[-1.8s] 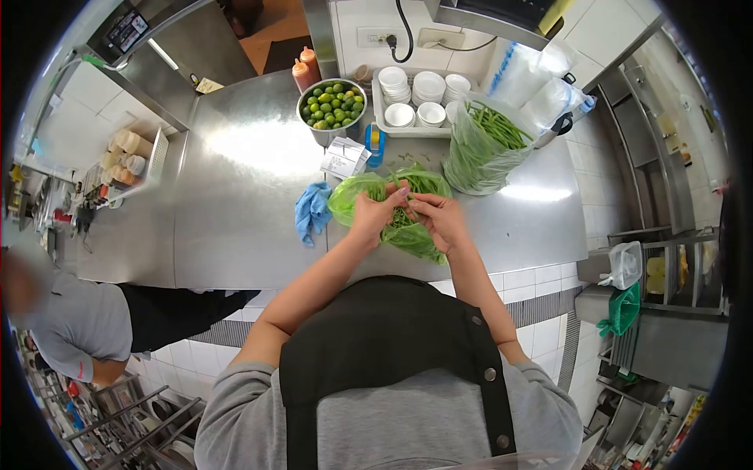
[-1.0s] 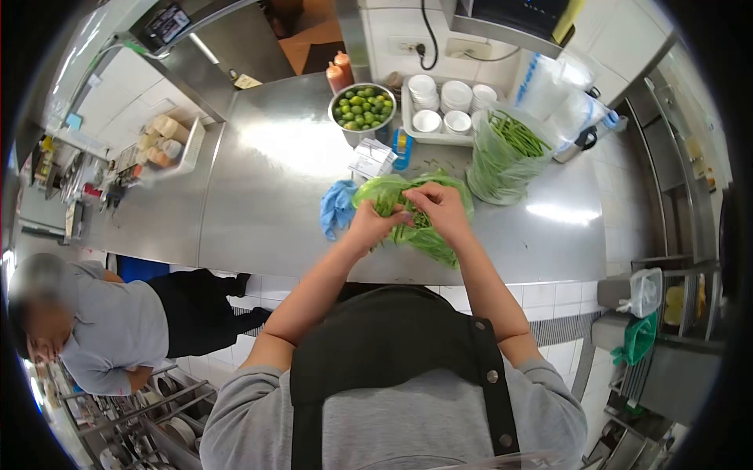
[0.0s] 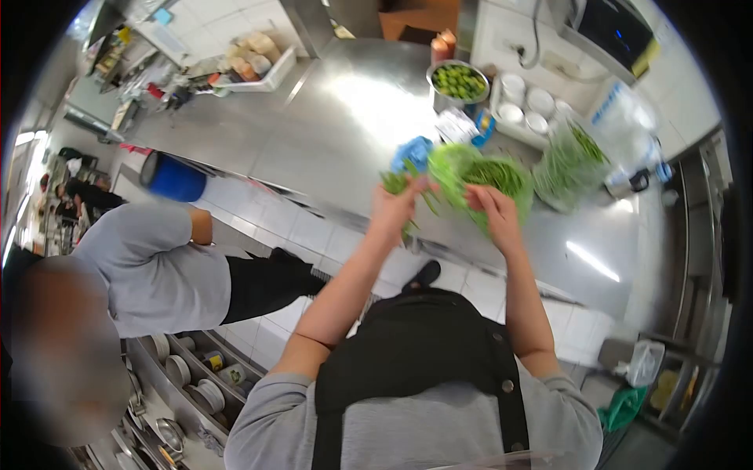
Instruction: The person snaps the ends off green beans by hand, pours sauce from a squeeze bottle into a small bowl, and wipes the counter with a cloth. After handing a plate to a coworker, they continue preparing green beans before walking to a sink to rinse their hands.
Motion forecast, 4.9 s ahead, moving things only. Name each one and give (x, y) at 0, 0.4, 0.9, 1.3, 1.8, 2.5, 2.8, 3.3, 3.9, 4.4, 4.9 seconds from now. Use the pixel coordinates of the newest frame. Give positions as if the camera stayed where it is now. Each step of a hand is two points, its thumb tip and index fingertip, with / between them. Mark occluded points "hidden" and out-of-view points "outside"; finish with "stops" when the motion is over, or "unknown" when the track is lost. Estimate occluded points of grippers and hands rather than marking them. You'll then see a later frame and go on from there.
handful of green beans: (404, 194) (389, 264) (423, 276) (549, 271) (578, 267) (555, 246) (605, 125) (605, 150) hidden hidden hidden
left hand: (426, 180)/(421, 186) (410, 248)/(407, 254) (441, 255)/(434, 262) (567, 253)/(558, 256) (582, 245)/(582, 245) (562, 215)/(557, 236) (613, 138)/(607, 137) (596, 165)/(616, 159) (605, 133)/(608, 131) (575, 124)/(561, 126) (591, 121)/(588, 127)
right hand: (482, 193)/(471, 189) (435, 272)/(430, 267) (497, 239)/(500, 235) (563, 287)/(557, 285) (566, 284)/(561, 294) (539, 199)/(536, 215) (545, 205)/(542, 217) (576, 216)/(567, 226) (591, 243)/(581, 249) (631, 189)/(642, 175) (633, 168)/(632, 164)

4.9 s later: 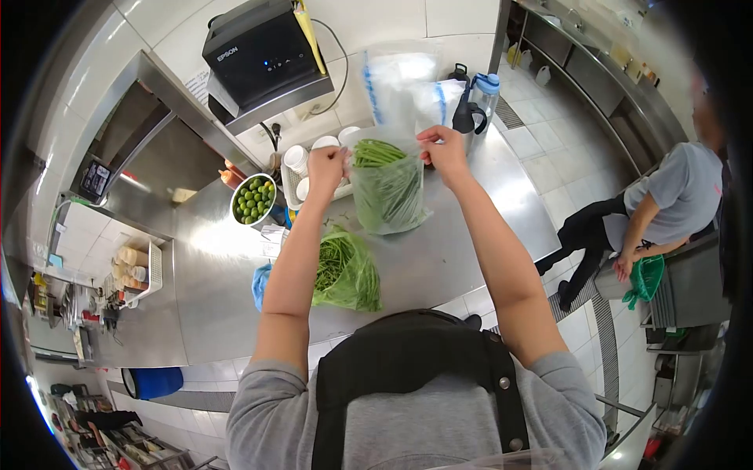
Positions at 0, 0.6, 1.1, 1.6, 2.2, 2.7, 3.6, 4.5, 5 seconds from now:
clear plastic bag of green beans: (387, 184) (418, 167) (413, 168) (430, 173) (430, 173) (430, 173) (430, 173) (430, 173) hidden
left hand: (345, 149)/(350, 155) (382, 137)/(385, 142) (343, 130)/(365, 129) (499, 154)/(479, 141) (567, 237)/(558, 232) (568, 173)/(559, 173) (581, 153)/(576, 154) (552, 93)/(548, 95) (552, 72)/(548, 76)
right hand: (423, 143)/(418, 140) (446, 131)/(443, 131) (487, 167)/(490, 144) (594, 317)/(594, 315) (641, 236)/(640, 233) (632, 281)/(629, 283) (625, 147)/(627, 150) (611, 118)/(613, 121) (570, 66)/(569, 68)

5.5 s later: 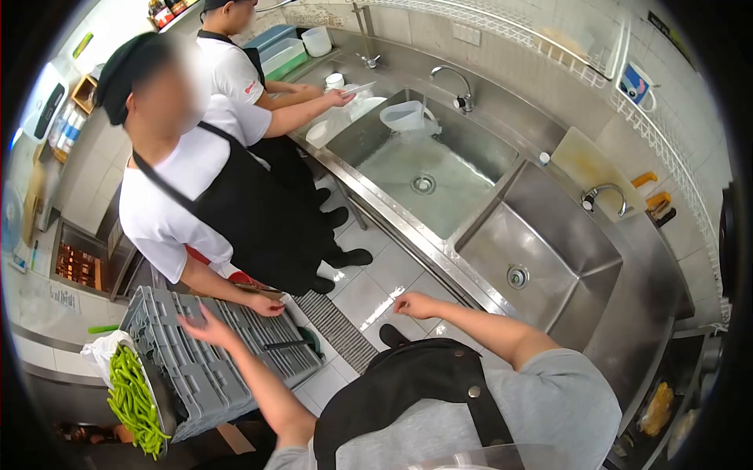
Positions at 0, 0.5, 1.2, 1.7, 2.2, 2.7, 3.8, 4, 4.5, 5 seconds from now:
left hand: (207, 305)/(186, 314) (177, 202)/(154, 194) (170, 221)/(156, 235) (388, 287)/(377, 289) (404, 253)/(398, 254) (378, 287)/(375, 289) (379, 293)/(376, 294) (384, 291)/(381, 292) (392, 282)/(385, 281) (388, 289)/(380, 289)
right hand: (398, 312)/(395, 310) (416, 291)/(414, 288) (523, 251)/(521, 249) (528, 247)/(527, 242) (550, 299)/(548, 297) (580, 246)/(579, 243) (585, 207)/(587, 216) (578, 248)/(573, 245) (605, 213)/(606, 218) (608, 217)/(604, 220)

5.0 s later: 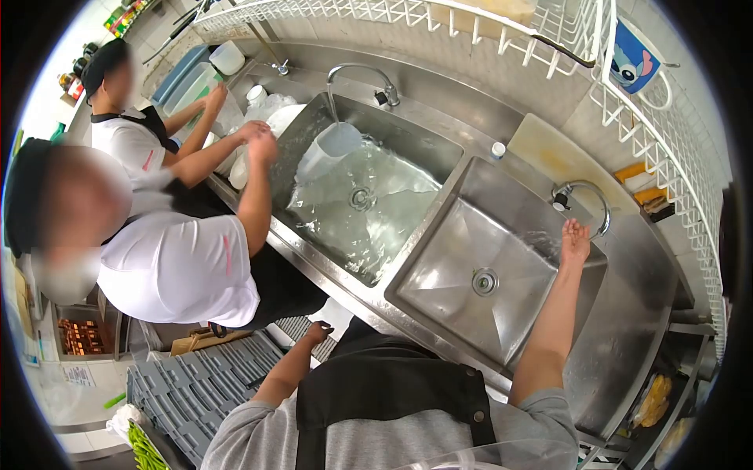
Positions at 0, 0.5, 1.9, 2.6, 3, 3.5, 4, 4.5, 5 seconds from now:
right hand: (586, 223)/(581, 229) (582, 228)/(583, 237) (586, 228)/(582, 236) (570, 230)/(566, 227) (577, 235)/(571, 232) (565, 253)/(557, 248) (563, 204)/(558, 209) (569, 207)/(556, 204) (524, 253)/(518, 258)

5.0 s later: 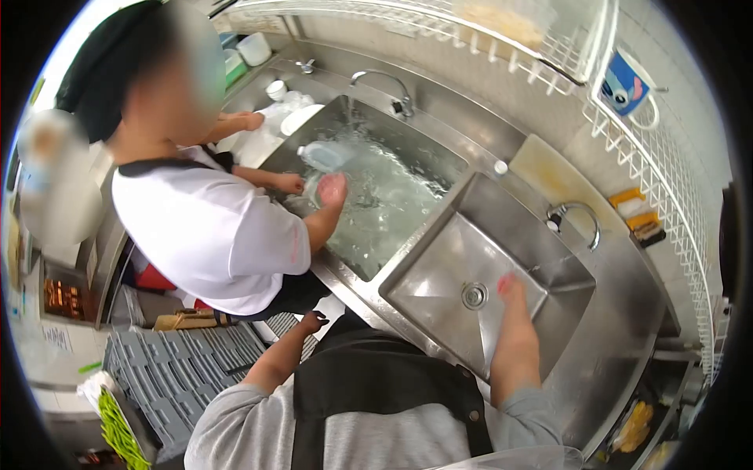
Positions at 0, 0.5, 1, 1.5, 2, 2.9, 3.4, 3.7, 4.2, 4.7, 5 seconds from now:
left hand: (330, 322)/(325, 319) (316, 322)/(313, 324) (289, 399)/(290, 393) (290, 404)/(292, 405) (329, 448)/(329, 451) (362, 461)/(363, 460) (335, 456)/(338, 455) (359, 447)/(359, 445) outside outside outside
right hand: (516, 270)/(509, 274) (546, 257)/(527, 235) (421, 287)/(422, 277) (340, 379)/(340, 371) (376, 360)/(379, 354) (346, 391)/(344, 382) (347, 373)/(357, 361) (337, 395)/(337, 383) (335, 408)/(330, 400) (258, 338)/(263, 328) (308, 316)/(303, 311)

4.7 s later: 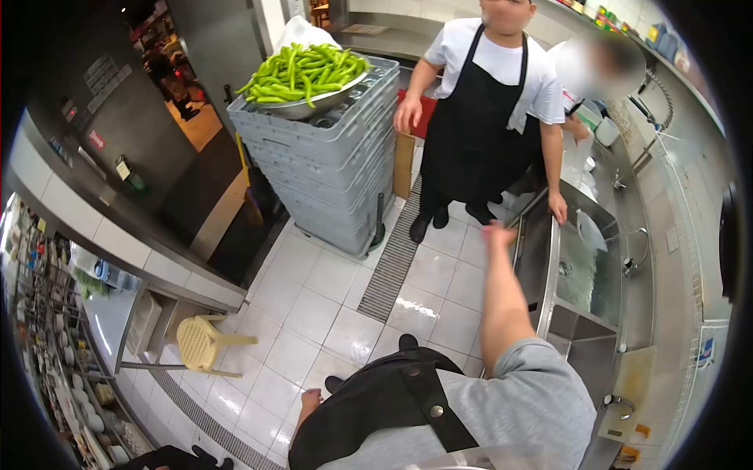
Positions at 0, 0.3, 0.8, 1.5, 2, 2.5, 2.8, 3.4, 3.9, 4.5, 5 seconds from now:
left hand: (325, 393)/(322, 390) (336, 366)/(335, 367) (357, 378)/(354, 379) (358, 378)/(355, 380) (358, 380)/(356, 382) (268, 408)/(267, 406) (316, 454)/(317, 453) (240, 442)/(249, 439) (200, 416)/(203, 417) (160, 363)/(163, 363) (167, 360)/(169, 361)
right hand: (487, 224)/(492, 227) (519, 261)/(518, 256) (477, 307)/(478, 307) (461, 321)/(466, 320) (457, 319)/(460, 316) (406, 253)/(407, 253) (309, 356)/(308, 353) (284, 327)/(289, 324) (246, 323)/(251, 321) (247, 367)/(276, 363) (237, 373)/(246, 375)

